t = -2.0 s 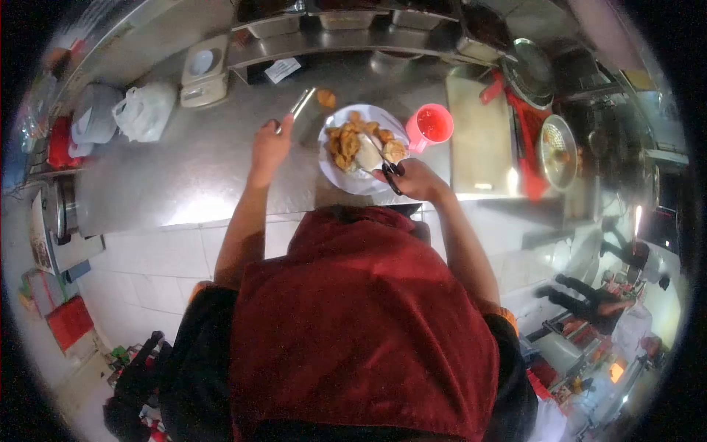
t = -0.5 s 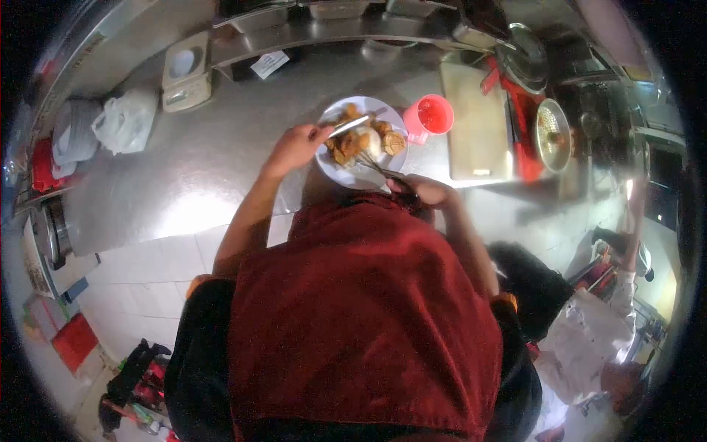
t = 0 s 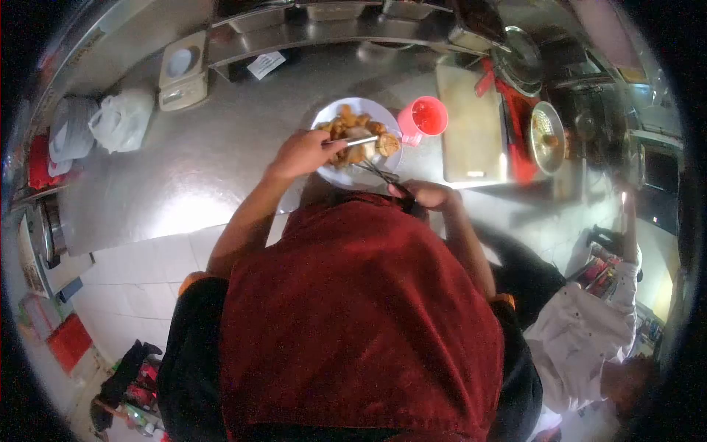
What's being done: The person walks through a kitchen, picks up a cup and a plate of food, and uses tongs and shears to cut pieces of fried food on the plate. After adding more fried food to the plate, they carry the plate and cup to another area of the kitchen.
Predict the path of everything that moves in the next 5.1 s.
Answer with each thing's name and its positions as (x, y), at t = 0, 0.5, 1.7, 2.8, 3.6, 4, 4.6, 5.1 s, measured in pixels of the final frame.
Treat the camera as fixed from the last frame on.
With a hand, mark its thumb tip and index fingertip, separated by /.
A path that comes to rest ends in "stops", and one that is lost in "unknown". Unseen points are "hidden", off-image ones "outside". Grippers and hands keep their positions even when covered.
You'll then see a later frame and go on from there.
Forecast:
metal tongs: (352, 143) (349, 133) (326, 156) (334, 163) (349, 147) (302, 165) (315, 161) (326, 140)
black-handled kitchen shears: (390, 181) (390, 192) (382, 209) (390, 200) (390, 185) (386, 183) (383, 179) (367, 174)
left hand: (344, 140)/(326, 147) (336, 140)/(318, 144) (309, 161)/(296, 175) (321, 173)/(307, 183) (342, 149)/(319, 157) (303, 170)/(280, 171) (314, 167)/(290, 170) (319, 143)/(298, 152)
right hand: (388, 189)/(402, 202) (389, 204)/(392, 201) (377, 212)/(372, 211) (395, 209)/(396, 225) (411, 172)/(391, 204) (404, 177)/(385, 207) (390, 177)/(386, 198) (378, 166)/(365, 197)

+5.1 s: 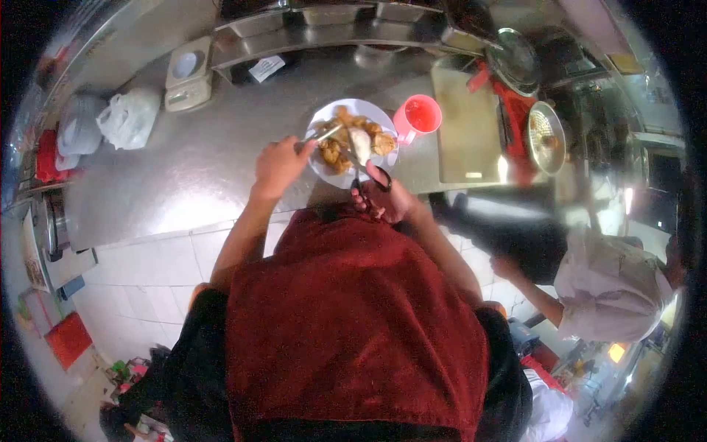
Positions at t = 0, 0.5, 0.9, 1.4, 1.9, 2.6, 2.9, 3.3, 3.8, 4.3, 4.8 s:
metal tongs: (320, 137) (315, 144) (315, 140) (327, 122) (539, 130) (559, 146) (559, 143) (550, 123) (371, 119) (308, 144) (312, 140)
black-handled kitchen shears: (360, 169) (354, 167) (357, 178) (402, 205) (502, 208) (505, 240) (511, 234) (527, 196) (427, 171) (367, 182) (368, 178)
round fried food piece: (548, 140) (548, 140) (548, 140) (548, 140) (548, 140) (553, 142) (553, 141) (545, 126) (401, 116) (343, 132) hidden
left hand: (313, 139)/(294, 148) (308, 147)/(289, 159) (306, 146)/(289, 154) (313, 123)/(299, 138) (530, 122)/(512, 120) (560, 148)/(550, 133) (560, 144)/(548, 129) (550, 119)/(534, 108) (365, 128)/(332, 117) (304, 156)/(275, 154) (308, 149)/(284, 141)
right hand: (371, 161)/(358, 193) (369, 152)/(354, 188) (357, 161)/(356, 187) (398, 192)/(392, 206) (500, 229)/(493, 229) (509, 248)/(494, 255) (516, 240)/(500, 250) (529, 214)/(512, 206) (431, 187)/(432, 190) (369, 179)/(370, 208) (377, 168)/(368, 203)

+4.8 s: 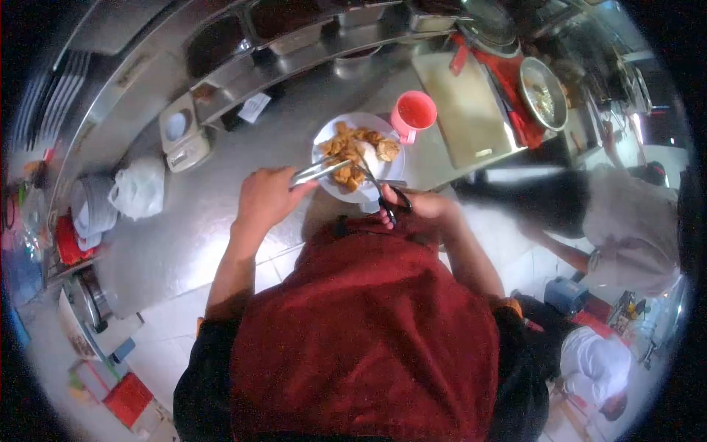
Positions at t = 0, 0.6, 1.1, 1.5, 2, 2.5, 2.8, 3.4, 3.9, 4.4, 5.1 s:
metal tongs: (317, 171) (314, 170) (320, 176) (310, 173) (314, 182) (312, 171) (310, 168) (314, 165) (320, 153) (327, 156) (332, 156)
black-handled kitchen shears: (380, 191) (378, 189) (381, 192) (380, 194) (389, 202) (384, 200) (385, 202) (383, 200) (398, 198) (387, 185) (385, 181)
left hand: (315, 182)/(291, 179) (309, 182)/(290, 175) (314, 187)/(297, 179) (304, 183)/(289, 179) (301, 188)/(299, 178) (299, 178)/(300, 165) (298, 175)/(299, 163) (304, 171)/(303, 163) (320, 160)/(298, 151) (326, 163)/(300, 159) (328, 165)/(306, 164)
right hand: (386, 181)/(387, 214) (377, 196)/(393, 216) (376, 193)/(387, 211) (380, 198)/(385, 217) (416, 207)/(398, 228) (406, 207)/(391, 221) (396, 214)/(395, 222) (388, 202)/(389, 219) (398, 199)/(390, 205) (384, 198)/(393, 191) (378, 188)/(395, 189)

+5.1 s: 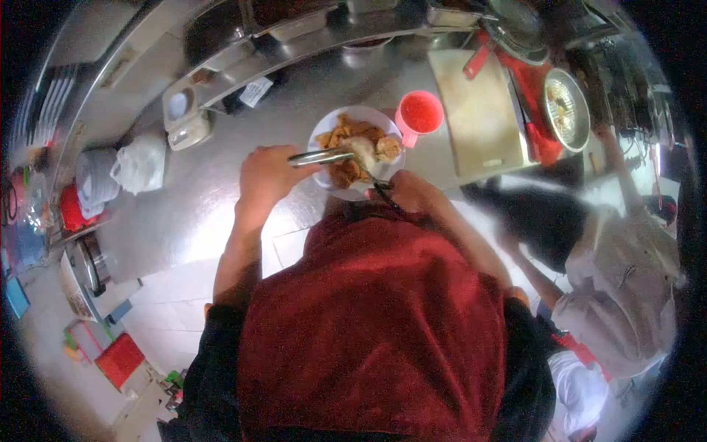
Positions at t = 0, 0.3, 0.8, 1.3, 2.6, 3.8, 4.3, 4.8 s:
metal tongs: (321, 157) (302, 174) (291, 219) (301, 213) (318, 163) (325, 174) (320, 145) (340, 115)
black-handled kitchen shears: (377, 186) (391, 186) (372, 216) (357, 228) (389, 206) (383, 200) (398, 192) (426, 211)
left hand: (315, 166)/(294, 162) (295, 180)/(276, 183) (285, 222)/(269, 239) (294, 220)/(280, 229) (310, 175)/(291, 175) (316, 185)/(301, 187) (316, 159)/(296, 160) (326, 140)/(323, 141)
right hand: (367, 194)/(388, 193) (385, 197)/(404, 201) (373, 229)/(383, 219) (349, 235)/(356, 224) (386, 223)/(414, 222) (389, 201)/(396, 217) (388, 197)/(413, 207) (416, 213)/(424, 213)

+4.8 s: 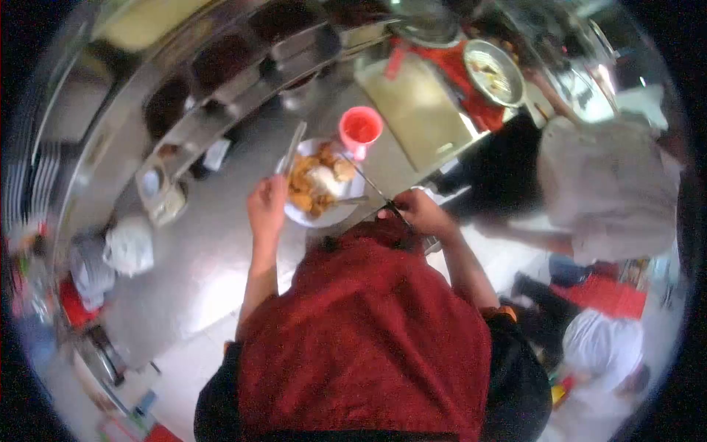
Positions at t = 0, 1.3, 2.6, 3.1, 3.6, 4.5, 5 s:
metal tongs: (293, 151) (421, 106) (480, 80) (494, 77) stops
black-handled kitchen shears: (389, 203) (498, 95) (469, 120) (465, 118) stops
white plate of rice and fried food: (318, 182) (318, 182) (318, 182) (318, 182) (318, 182) (316, 188) (316, 217)
left hand: (285, 173)/(284, 176) (422, 114)/(406, 119) (491, 82)/(468, 79) (498, 106)/(487, 106) (355, 234)/(359, 234) (274, 195)/(274, 195) (255, 200)/(288, 190)
right hand: (383, 210)/(392, 209) (495, 96)/(500, 98) (470, 135)/(478, 116) (485, 129)/(491, 122) (407, 160)/(405, 153) (357, 194)/(353, 187) (376, 228)/(369, 221)

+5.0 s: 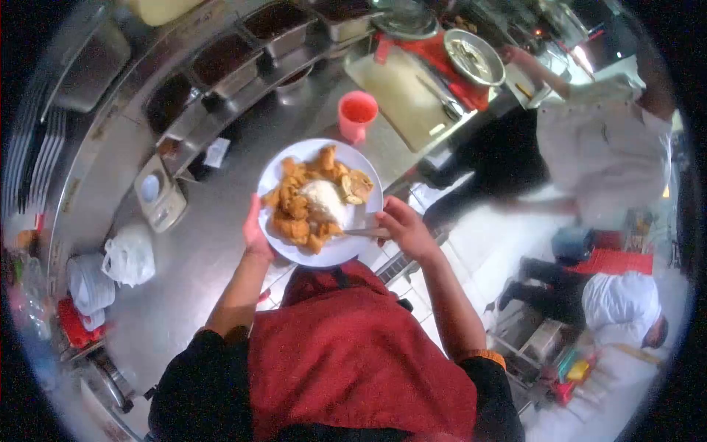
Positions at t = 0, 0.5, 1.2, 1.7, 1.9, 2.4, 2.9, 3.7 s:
white plate of rice and fried food: (319, 202) (299, 229) (281, 180) (306, 195) (314, 194) (305, 198) (280, 196) (297, 200)
pink plastic cup: (357, 114) (357, 114) (357, 114) (357, 114) (357, 114) (357, 114) (386, 112) (382, 128)
oblong fried food piece: hidden hidden (306, 131) (297, 140) (252, 263) hidden hidden hidden
left hand: (255, 190)/(288, 180) (225, 243)/(253, 211) (217, 176)/(264, 162) (251, 175)/(297, 169) (249, 177)/(296, 174) (233, 181)/(280, 173) (209, 189)/(252, 174) (218, 176)/(259, 164)
right hand: (381, 208)/(373, 203) (404, 122)/(403, 120) (327, 116)/(327, 91) (304, 139)/(309, 131) (269, 240)/(280, 199) (503, 324)/(508, 241) (396, 119)/(402, 122) (388, 134)/(374, 148)

